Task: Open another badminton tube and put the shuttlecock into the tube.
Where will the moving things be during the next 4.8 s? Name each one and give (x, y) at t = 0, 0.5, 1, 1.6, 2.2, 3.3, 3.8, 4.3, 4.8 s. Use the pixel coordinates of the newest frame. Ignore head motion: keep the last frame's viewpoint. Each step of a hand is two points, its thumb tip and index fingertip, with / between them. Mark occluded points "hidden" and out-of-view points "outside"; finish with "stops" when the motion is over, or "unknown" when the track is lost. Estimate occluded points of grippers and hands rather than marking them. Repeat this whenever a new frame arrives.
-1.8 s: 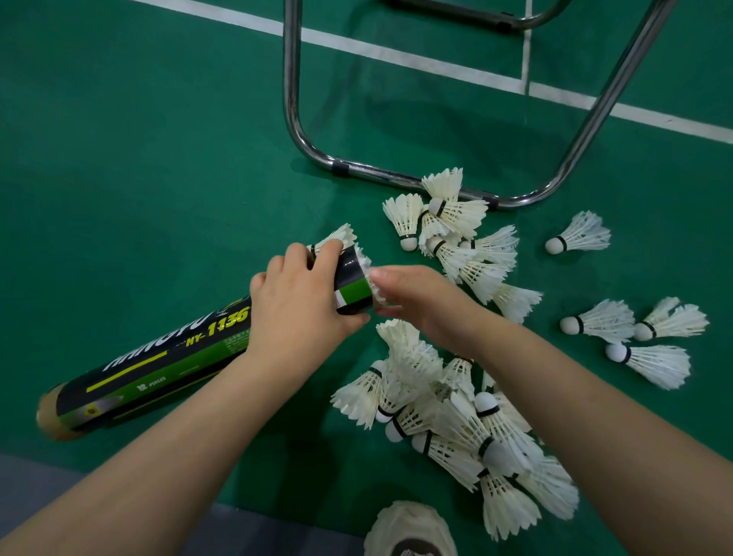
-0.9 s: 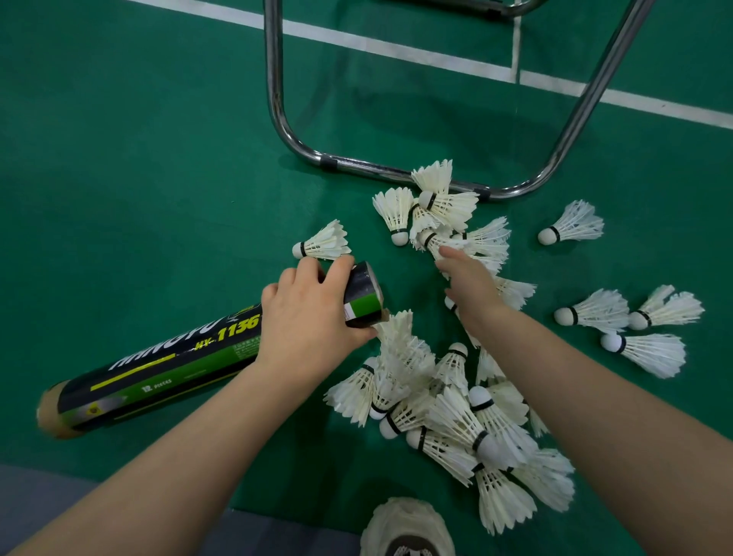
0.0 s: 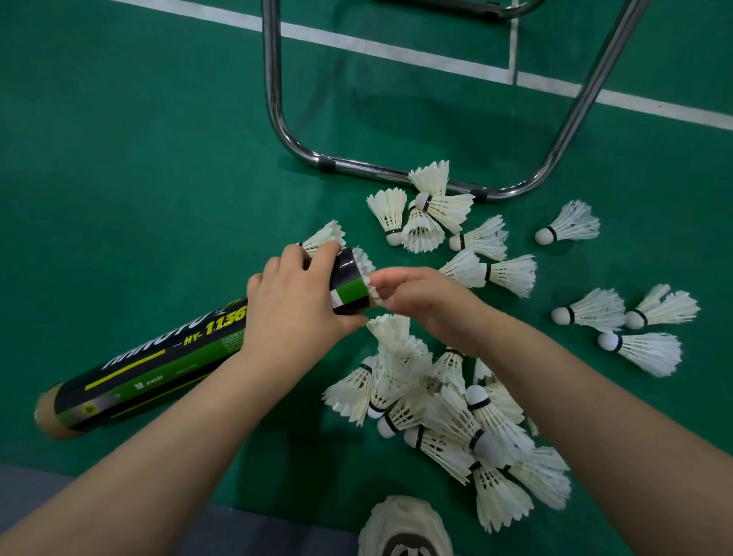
black and green shuttlecock tube: (206, 343) (209, 341) (210, 335) (201, 338) (206, 351) (230, 350) (237, 359) (250, 344) (249, 345)
white feather shuttlecock: (421, 228) (421, 228) (420, 232) (372, 250) hidden hidden hidden hidden hidden
white feather shuttlecock: (463, 271) (463, 271) (463, 271) (463, 271) (463, 271) (415, 277) hidden hidden hidden
white feather shuttlecock: (482, 238) (482, 238) (482, 238) (482, 238) (482, 238) (482, 238) (482, 238) (480, 234) (434, 253)
left hand: (368, 310)/(334, 243) (375, 308)/(340, 240) (369, 300)/(336, 232) (363, 303)/(327, 234) (371, 326)/(343, 259) (394, 323)/(364, 254) (407, 345)/(382, 280) (415, 321)/(384, 253) (414, 318)/(383, 252)
right hand: (390, 308)/(349, 296) (379, 236)/(370, 251) (420, 225)/(411, 229) (384, 254)/(394, 234) (336, 328)/(320, 329) (424, 261)/(409, 275) (370, 351)/(351, 346) (486, 237)/(510, 230) (457, 251)/(453, 258)

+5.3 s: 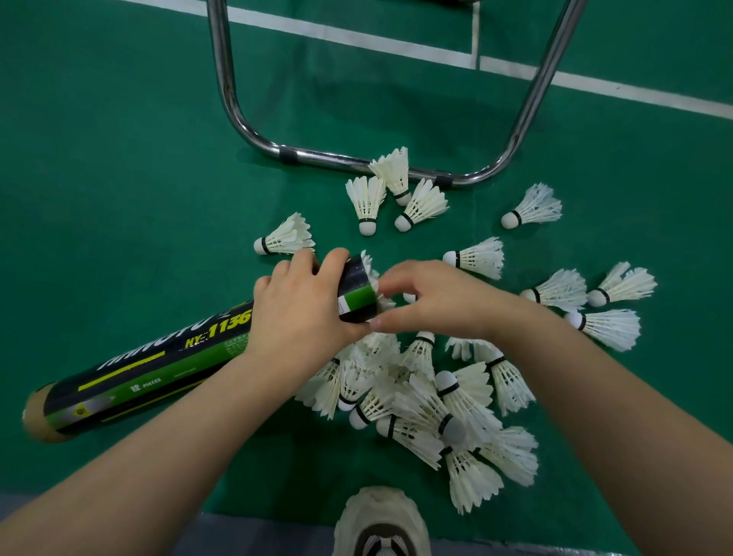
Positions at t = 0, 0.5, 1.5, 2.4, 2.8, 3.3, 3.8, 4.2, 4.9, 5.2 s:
black and green shuttlecock tube: (202, 350) (224, 350) (224, 351) (228, 356) (221, 356) (213, 355) (198, 363) (191, 363) (152, 379) (146, 371)
white feather shuttlecock: (478, 258) (478, 258) (419, 280) hidden hidden hidden hidden hidden hidden hidden
white feather shuttlecock: (439, 299) (439, 299) (439, 299) (437, 295) (428, 286) (412, 275) (399, 291) hidden hidden hidden
left hand: (376, 314)/(343, 247) (401, 324)/(371, 254) (402, 325)/(371, 253) (406, 332)/(376, 259) (397, 331)/(366, 258) (389, 329)/(359, 258) (375, 334)/(344, 267) (365, 328)/(337, 260) (338, 341)/(311, 276) (336, 322)/(306, 246)
right hand: (357, 327)/(353, 324) (409, 249)/(409, 273) (420, 269)/(411, 280) (452, 285)/(463, 288) (451, 279)/(439, 287) (437, 256)/(427, 271) (422, 272)/(410, 281) (353, 341)/(328, 332) (344, 315)/(338, 309) (292, 270)/(312, 232)

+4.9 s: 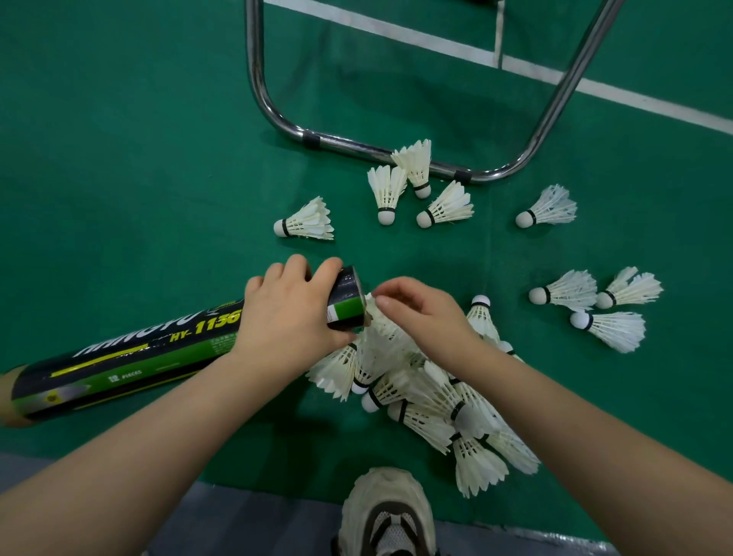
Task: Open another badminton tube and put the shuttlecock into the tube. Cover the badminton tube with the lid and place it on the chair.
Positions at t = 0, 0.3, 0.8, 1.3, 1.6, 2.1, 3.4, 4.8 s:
black and green shuttlecock tube: (183, 349) (177, 345) (52, 455) hidden hidden outside hidden outside
left hand: (364, 323)/(339, 258) (368, 303)/(342, 228) (375, 159)/outside unknown
right hand: (372, 298)/(366, 292) (334, 248)/(350, 213) outside unknown

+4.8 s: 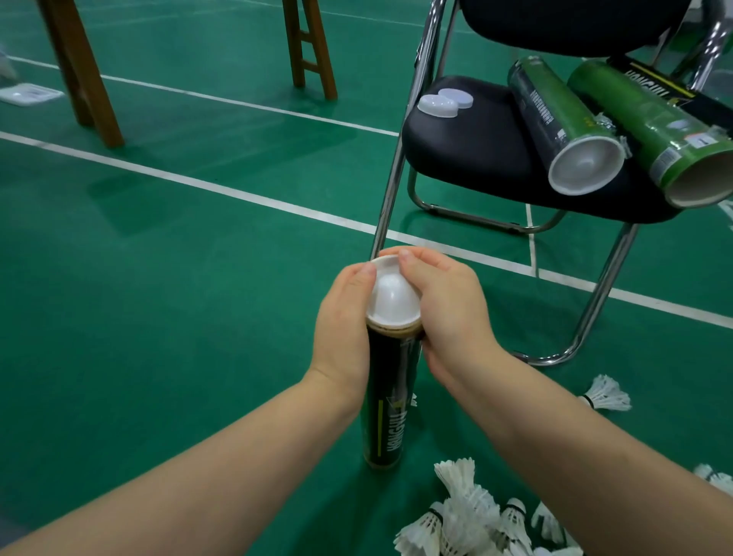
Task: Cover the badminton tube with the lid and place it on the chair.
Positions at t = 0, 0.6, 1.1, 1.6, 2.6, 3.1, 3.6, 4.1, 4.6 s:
black and green shuttlecock tube: (389, 378) (387, 389) (406, 413) outside outside (628, 102) (628, 115) stops
white plastic tube lid: (394, 293) (388, 306) (414, 325) outside (673, 178) (602, 175) (626, 169) stops
left hand: (379, 261)/(400, 269) (374, 290)/(392, 279) (411, 300)/(431, 300) unknown
right hand: (392, 258)/(374, 262) (376, 286)/(364, 272) (389, 343)/(381, 329) (713, 415)/(612, 208) (666, 190)/(671, 121) (611, 170)/(615, 117) (593, 246)/(617, 197) (543, 318)/(550, 276) (648, 189)/(709, 108)

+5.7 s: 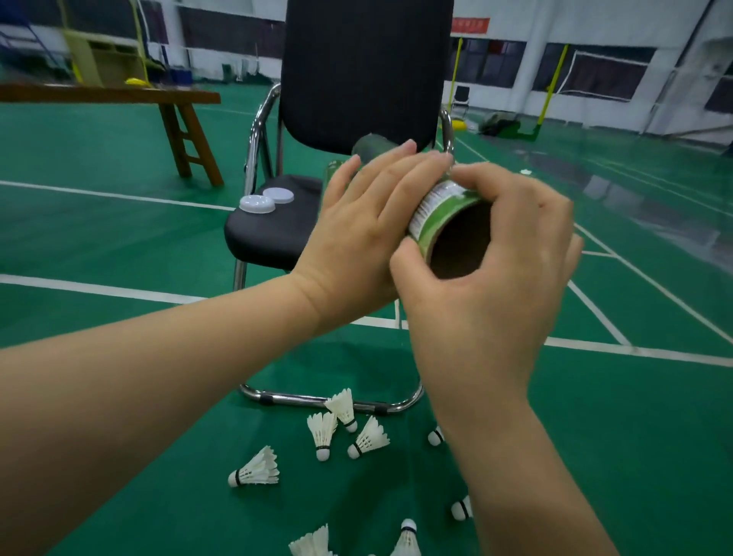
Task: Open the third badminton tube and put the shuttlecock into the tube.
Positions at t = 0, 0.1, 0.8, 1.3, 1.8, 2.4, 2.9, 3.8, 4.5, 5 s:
green shuttlecock tube: (412, 195) (391, 189) (130, 412) (140, 518) (102, 545) (110, 537) (132, 530) (172, 512) stops
white feather shuttlecock: (255, 469) (255, 469) (255, 469) (255, 469) (255, 469) (250, 460) (282, 433) hidden hidden hidden
left hand: (440, 233)/(438, 152) (443, 247)/(442, 157) (194, 465)/(192, 369) (208, 527)/(210, 461) outside/(210, 493) (209, 550)/(216, 478) (231, 512)/(226, 453) (266, 493)/(260, 440) (273, 476)/(267, 430) (278, 486)/(269, 432)
right hand: (410, 240)/(449, 175) (408, 255)/(462, 184) (168, 456)/(189, 396) (206, 501)/(217, 459) (241, 446)/(240, 457) (256, 449)/(262, 463) (290, 417)/(302, 441) (327, 413)/(323, 415) (345, 408)/(340, 414) (292, 461)/(273, 458)

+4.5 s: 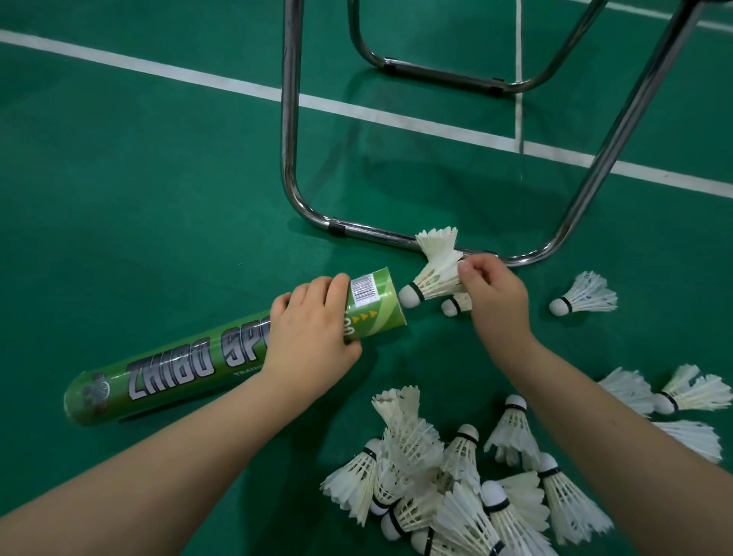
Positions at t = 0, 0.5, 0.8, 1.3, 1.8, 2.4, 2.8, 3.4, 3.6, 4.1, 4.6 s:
green shuttlecock tube: (235, 350) (238, 351) (240, 350) (241, 342) (250, 355) (264, 368) (274, 370) (289, 374) (303, 379) (340, 383) (360, 392)
white feather shuttlecock: (436, 243) (436, 243) (436, 243) (438, 245) (427, 287) hidden hidden hidden hidden hidden hidden
white feather shuttlecock: (457, 304) (457, 304) (457, 304) (457, 304) (457, 304) (457, 304) (478, 307) (477, 327) hidden hidden hidden
left hand: (356, 334)/(346, 275) (363, 347)/(350, 279) (356, 342)/(346, 280) (362, 323)/(349, 260) (377, 338)/(363, 269) (382, 385)/(377, 316) (396, 376)/(393, 313) (422, 370)/(415, 301) (437, 377)/(431, 304) (476, 381)/(470, 313) (496, 403)/(495, 334)
right hand: (463, 261)/(455, 268) (391, 329)/(360, 317) (372, 258)/(382, 289) (439, 243)/(441, 249) (446, 272)/(430, 298) (386, 364)/(369, 353) (480, 297)/(502, 296) (475, 311)/(455, 336) (462, 330)/(443, 361) (568, 299)/(540, 332) (552, 376)/(536, 393)

